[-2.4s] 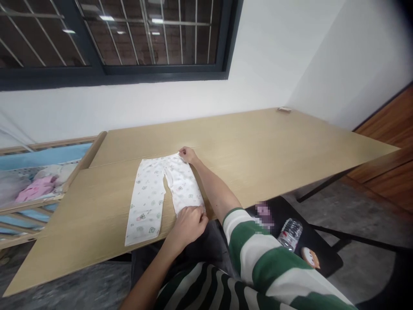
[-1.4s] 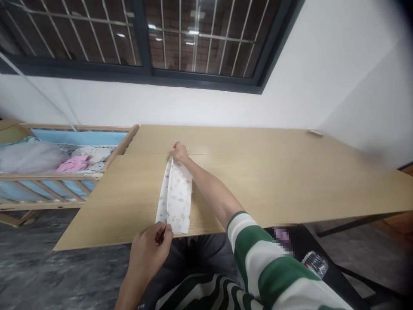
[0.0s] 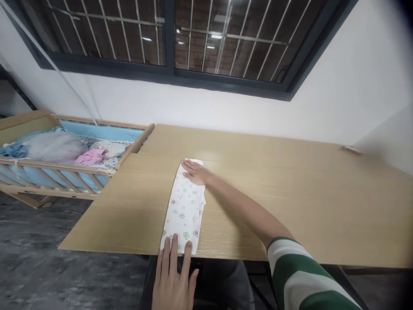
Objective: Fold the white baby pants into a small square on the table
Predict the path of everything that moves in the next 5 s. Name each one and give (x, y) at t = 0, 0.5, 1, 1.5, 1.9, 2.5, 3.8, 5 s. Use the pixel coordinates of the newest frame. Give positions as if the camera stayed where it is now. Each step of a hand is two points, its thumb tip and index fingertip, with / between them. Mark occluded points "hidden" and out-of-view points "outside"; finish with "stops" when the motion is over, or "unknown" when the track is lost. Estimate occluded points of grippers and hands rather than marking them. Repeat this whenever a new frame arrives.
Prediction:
white patterned baby pants: (185, 207) (196, 204) (197, 204) (208, 221) (205, 197) (203, 192) (197, 193) (197, 178)
left hand: (188, 265)/(191, 241) (202, 257)/(201, 236) (181, 254)/(195, 245) (187, 269)/(204, 261) (196, 175)/(199, 174) (200, 192)/(194, 182) (190, 215)/(194, 207) (188, 172)/(189, 168)
right hand: (182, 174)/(180, 164) (192, 170)/(188, 158) (205, 265)/(197, 247) (229, 273)/(216, 267) (215, 177)/(210, 171) (204, 176)/(201, 166) (202, 186)/(197, 179) (210, 170)/(208, 168)

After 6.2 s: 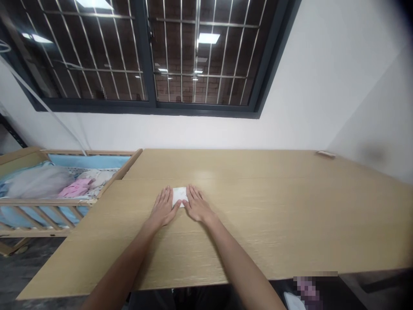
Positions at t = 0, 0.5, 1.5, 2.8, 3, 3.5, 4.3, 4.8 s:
white patterned baby pants: (179, 195) (180, 196) (184, 200) (181, 199) (185, 201) (183, 201) (167, 280) outside
left hand: (179, 200)/(172, 188) (178, 206)/(175, 191) (178, 202)/(175, 196) (192, 219)/(198, 213) (182, 201)/(183, 200) (176, 200)/(172, 203) (161, 271)/(155, 276) outside
right hand: (183, 199)/(187, 186) (189, 203)/(185, 188) (190, 191)/(191, 186) (184, 194)/(182, 187) (193, 186)/(192, 177) (189, 192)/(188, 189) (179, 251)/(182, 253) outside

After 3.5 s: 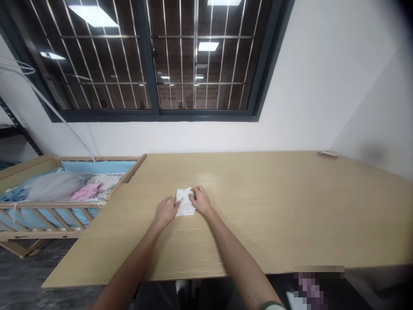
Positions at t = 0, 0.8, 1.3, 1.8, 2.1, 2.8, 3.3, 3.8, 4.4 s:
white patterned baby pants: (185, 202) (170, 271) outside outside outside (177, 247) (188, 223) (191, 218) (191, 217)
left hand: (178, 201)/(175, 205) (165, 262)/(160, 267) outside outside (58, 309)/(68, 288) (117, 207)/(121, 203) (164, 181)/(166, 183) (171, 182)/(171, 183) (212, 208)/(207, 210)
right hand: (190, 194)/(190, 191) (181, 246)/(184, 247) outside outside (205, 305)/(206, 301) (233, 195)/(220, 188) (210, 180)/(207, 180) (206, 181)/(204, 180) (206, 178)/(205, 180)

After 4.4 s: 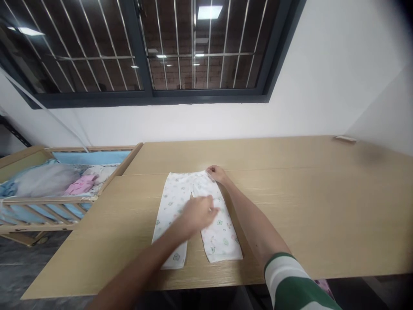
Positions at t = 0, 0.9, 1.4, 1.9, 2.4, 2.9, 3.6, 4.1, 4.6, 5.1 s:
white patterned baby pants: (192, 211) (190, 213) (174, 217) (168, 222) (170, 215) (171, 211) (173, 218) (171, 221) (171, 218) (173, 238)
left hand: (216, 205)/(210, 207) (231, 248)/(227, 255) (153, 252)/(152, 272) (145, 256)/(145, 267) (183, 287)/(178, 262) (181, 283)/(179, 257) (188, 284)/(178, 255) (168, 282)/(170, 255) (154, 276)/(160, 259) (148, 301)/(163, 295)
right hand: (208, 169)/(207, 171) (206, 170)/(207, 169) (177, 166)/(177, 160) unknown

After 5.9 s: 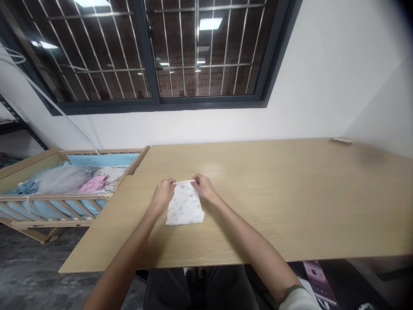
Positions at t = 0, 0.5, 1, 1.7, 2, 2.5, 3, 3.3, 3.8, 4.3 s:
white patterned baby pants: (185, 205) (189, 205) (185, 202) (185, 207) (185, 206) (182, 204) (184, 202) (185, 193) (187, 189) (188, 188)
left hand: (174, 184)/(177, 184) (185, 204)/(180, 193) (192, 240)/(188, 228) (192, 239)/(187, 220) (193, 238)/(187, 219) (173, 225)/(177, 221) (169, 218)/(173, 220) (171, 192)/(172, 195) (175, 182)/(175, 183) (189, 190)/(183, 180)
right hand: (193, 182)/(192, 182) (189, 186)/(189, 175) (174, 237)/(162, 224) (178, 200)/(171, 192) (180, 190)/(175, 182) (190, 211)/(187, 205) (197, 216)/(193, 214) (195, 192)/(194, 195) (195, 181)/(195, 181) (182, 195)/(181, 182)

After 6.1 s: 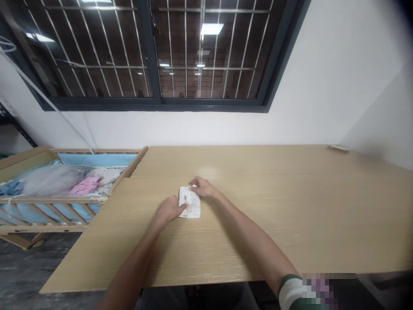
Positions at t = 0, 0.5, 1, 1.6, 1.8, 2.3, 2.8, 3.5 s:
white patterned baby pants: (190, 202) (190, 203) (188, 205) (189, 201) (189, 203) (138, 275) outside outside
left hand: (186, 204)/(179, 206) (198, 215)/(186, 206) (202, 228)/(190, 213) (179, 206)/(173, 209) (181, 205)/(176, 209) (122, 286)/(109, 298) outside outside
right hand: (190, 188)/(191, 183) (184, 196)/(178, 185) (185, 200)/(178, 194) (193, 190)/(195, 187) (192, 192)/(195, 190) (143, 233)/(152, 227) (52, 289)/(83, 273) (200, 269)/(172, 267)

